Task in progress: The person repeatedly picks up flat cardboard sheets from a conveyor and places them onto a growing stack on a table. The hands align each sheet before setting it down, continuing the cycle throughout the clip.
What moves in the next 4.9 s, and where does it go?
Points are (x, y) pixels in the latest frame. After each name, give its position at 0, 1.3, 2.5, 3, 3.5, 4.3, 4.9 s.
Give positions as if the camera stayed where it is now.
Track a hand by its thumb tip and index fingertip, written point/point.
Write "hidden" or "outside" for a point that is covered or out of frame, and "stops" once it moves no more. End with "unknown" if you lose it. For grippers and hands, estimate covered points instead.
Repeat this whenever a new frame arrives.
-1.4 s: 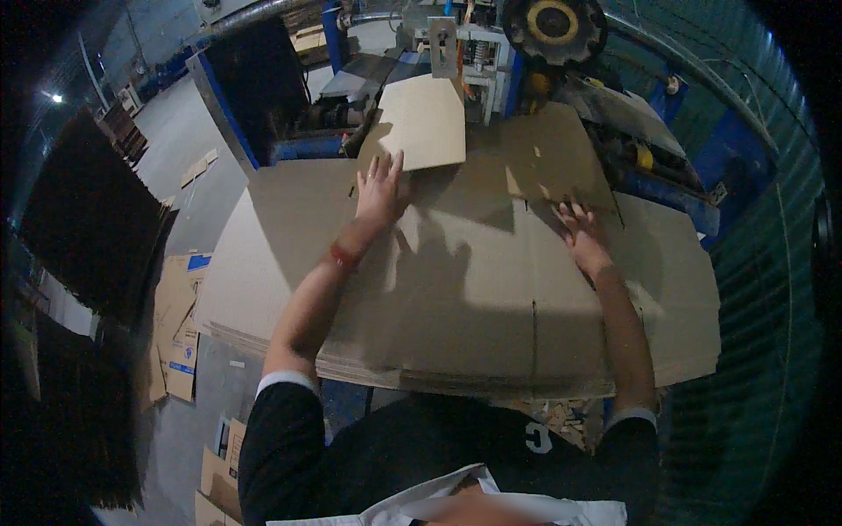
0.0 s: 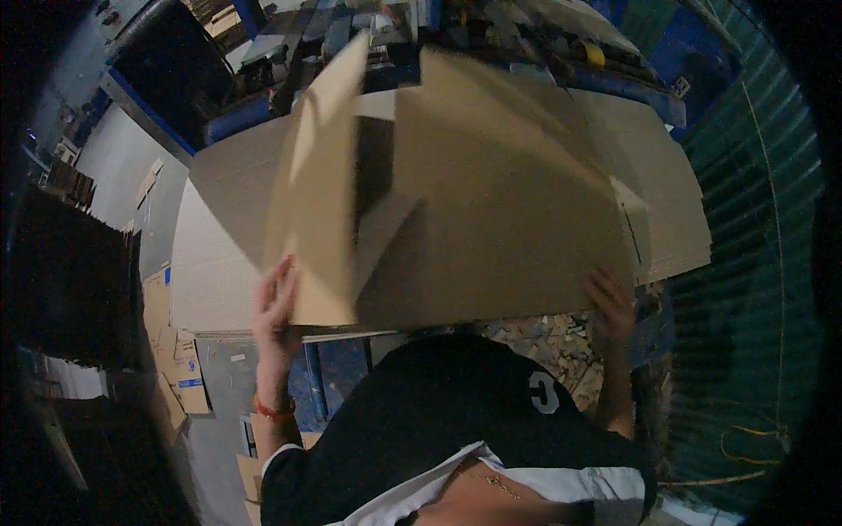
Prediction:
brown slotted cardboard sheet: (447, 210) (400, 56) hidden hidden hidden hidden hidden
brown slotted cardboard sheet: (230, 224) (230, 224) (454, 213) (444, 165) (427, 83) hidden hidden
brown slotted cardboard sheet: hidden hidden (226, 227) (226, 227) (226, 227) (485, 190) (419, 205)
left hand: (292, 302)/(287, 273) (300, 172)/(244, 169) (292, 308)/(289, 282) (330, 258)/(343, 221) (312, 117)/(302, 93) (175, 283)/(149, 284) (227, 319)/(219, 305)
right hand: (598, 297)/(594, 281) (591, 167)/(597, 146) (605, 300)/(601, 287) (579, 242)/(570, 220) (537, 130)/(543, 117) (681, 225)/(690, 225) (633, 277)/(642, 260)

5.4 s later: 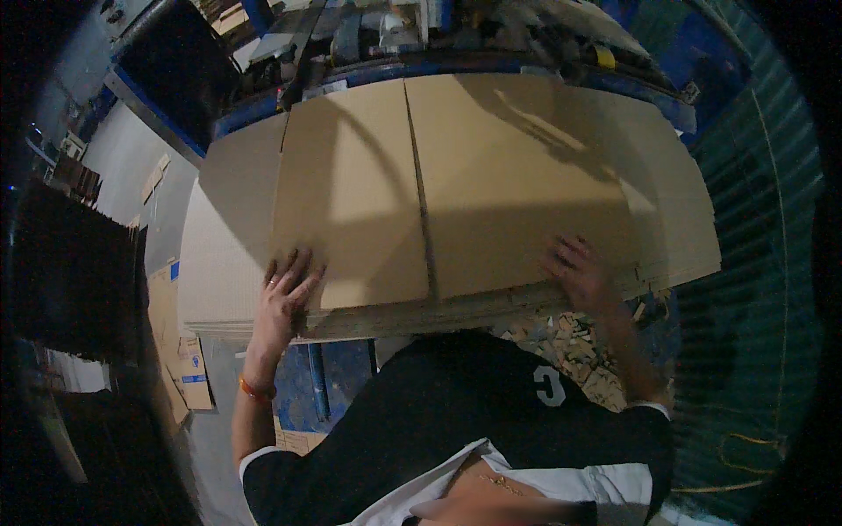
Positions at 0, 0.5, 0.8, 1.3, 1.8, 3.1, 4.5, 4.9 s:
brown slotted cardboard sheet: (447, 191) (441, 98) (430, 99) (430, 99) (430, 99) hidden hidden hidden
brown slotted cardboard sheet: (230, 230) (230, 230) (230, 230) (230, 230) (353, 219) (451, 164) hidden hidden
brown slotted cardboard sheet: hidden hidden hidden hidden (439, 282) (439, 282) (439, 282) (422, 187)
left hand: (305, 294)/(322, 264) (321, 160)/(317, 122) (280, 227)/(244, 201) (250, 296)/(218, 309) (160, 265)/(139, 266) (343, 256)/(359, 224) (212, 299)/(185, 308) (202, 309)/(192, 311)
right hand: (557, 276)/(544, 256) (525, 154)/(526, 122) (571, 176)/(584, 137) (538, 136)/(557, 111) (687, 231)/(698, 231) (551, 257)/(541, 220) (677, 224)/(695, 227) (696, 226)/(700, 225)

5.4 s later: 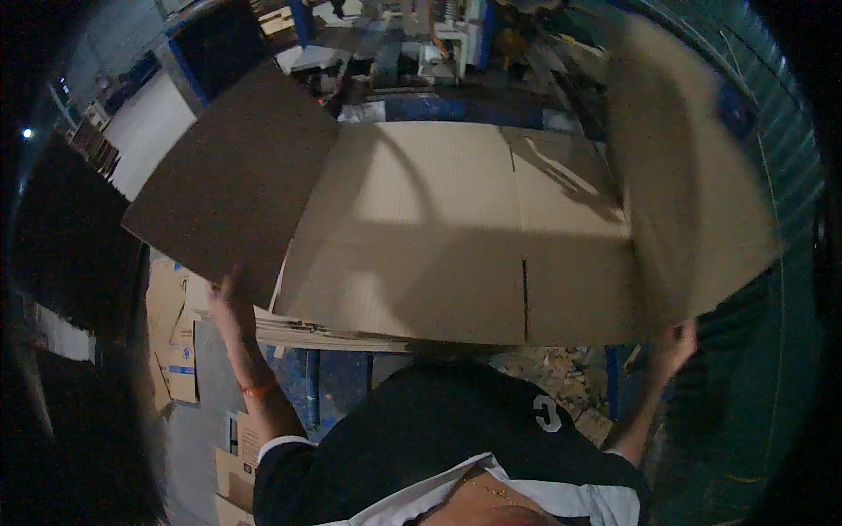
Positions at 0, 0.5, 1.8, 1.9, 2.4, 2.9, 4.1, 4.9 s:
brown slotted cardboard sheet: (454, 230) (477, 213) (504, 228) (502, 225) (507, 219) (501, 215) (475, 173) (460, 64)
left hand: (237, 271)/(234, 261) (347, 290)/(368, 264) (399, 263)/(395, 237) (398, 233)/(392, 216) (407, 177)/(412, 194) (423, 213)/(400, 206) (400, 248)/(421, 219) (233, 267)/(200, 269)
right hand: (669, 312)/(676, 297) (575, 309)/(565, 290) (599, 185)/(594, 188) (591, 185)/(587, 189) (586, 175)/(570, 185) (593, 185)/(585, 184) (589, 261)/(593, 216) (648, 287)/(673, 286)

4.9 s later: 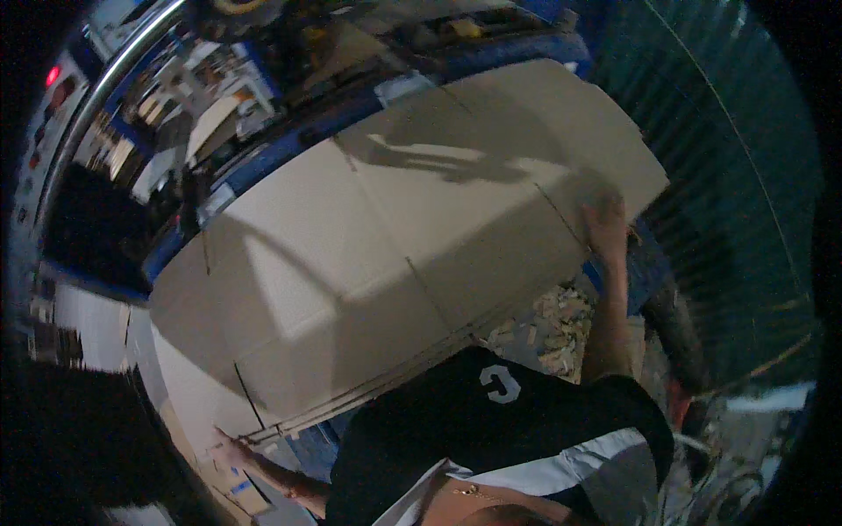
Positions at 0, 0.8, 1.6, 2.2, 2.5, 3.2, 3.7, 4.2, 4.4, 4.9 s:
brown slotted cardboard sheet: (388, 237) (368, 264) (336, 213) (364, 217) (369, 223) (356, 228) (324, 226) (260, 146) (169, 187) hidden
left hand: (203, 405)/(183, 420) (219, 424)/(207, 414) (274, 355)/(264, 318) (299, 297)/(292, 282) (291, 267)/(299, 276) (320, 394)/(291, 366) (276, 342)/(269, 307) (244, 235)/(210, 209) (219, 339)/(181, 342) (223, 408)/(207, 426)
right hand: (583, 202)/(611, 186) (630, 210)/(638, 187) (492, 239)/(470, 222) (466, 108)/(461, 110) (454, 126)/(449, 133) (522, 190)/(512, 147) (515, 239)/(496, 184) (396, 143)/(380, 118) (431, 435)/(341, 414) (550, 244)/(560, 191)

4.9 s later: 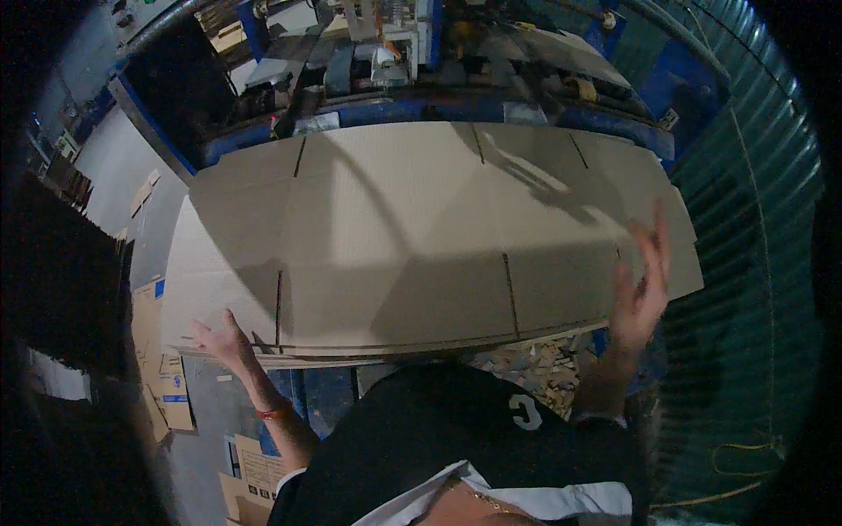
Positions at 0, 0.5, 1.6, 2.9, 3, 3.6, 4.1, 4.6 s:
brown slotted cardboard sheet: (428, 230) (410, 228) (431, 223) (432, 70) (432, 70) hidden hidden hidden
brown slotted cardboard sheet: hidden hidden (221, 249) (472, 232) (469, 230) (420, 242) (433, 232) (414, 139)
left hand: (222, 312)/(193, 321) (169, 277)/(137, 272) (337, 315)/(356, 285) (185, 306)/(196, 306) (203, 324)/(190, 327) (202, 311)/(195, 299) (322, 322)/(342, 298) (344, 190)/(342, 152)
right hand: (617, 277)/(638, 240) (646, 267)/(660, 267) (559, 315)/(553, 292) (673, 285)/(675, 282) (681, 282)/(682, 278) (588, 327)/(589, 311) (535, 334)/(527, 304) (499, 196)/(501, 160)

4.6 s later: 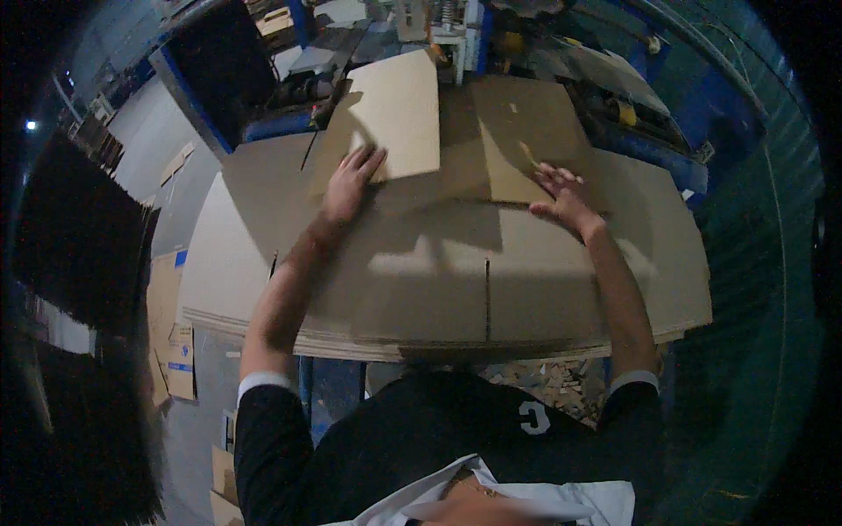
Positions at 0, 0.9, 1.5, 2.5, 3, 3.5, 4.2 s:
brown slotted cardboard sheet: (447, 256) (447, 234) (453, 247) (453, 213) (454, 211) (450, 198) (461, 110)
left hand: (378, 187)/(381, 149) (226, 276)/(203, 275) (223, 290)/(217, 278) (312, 289)/(326, 259) (319, 193)/(306, 173) (368, 288)/(368, 234) (379, 143)/(372, 108)
right hand: (530, 211)/(537, 176) (671, 294)/(686, 298) (645, 342)/(660, 330) (603, 255)/(603, 235) (612, 201)/(620, 202) (581, 302)/(590, 254) (575, 166)/(574, 164)

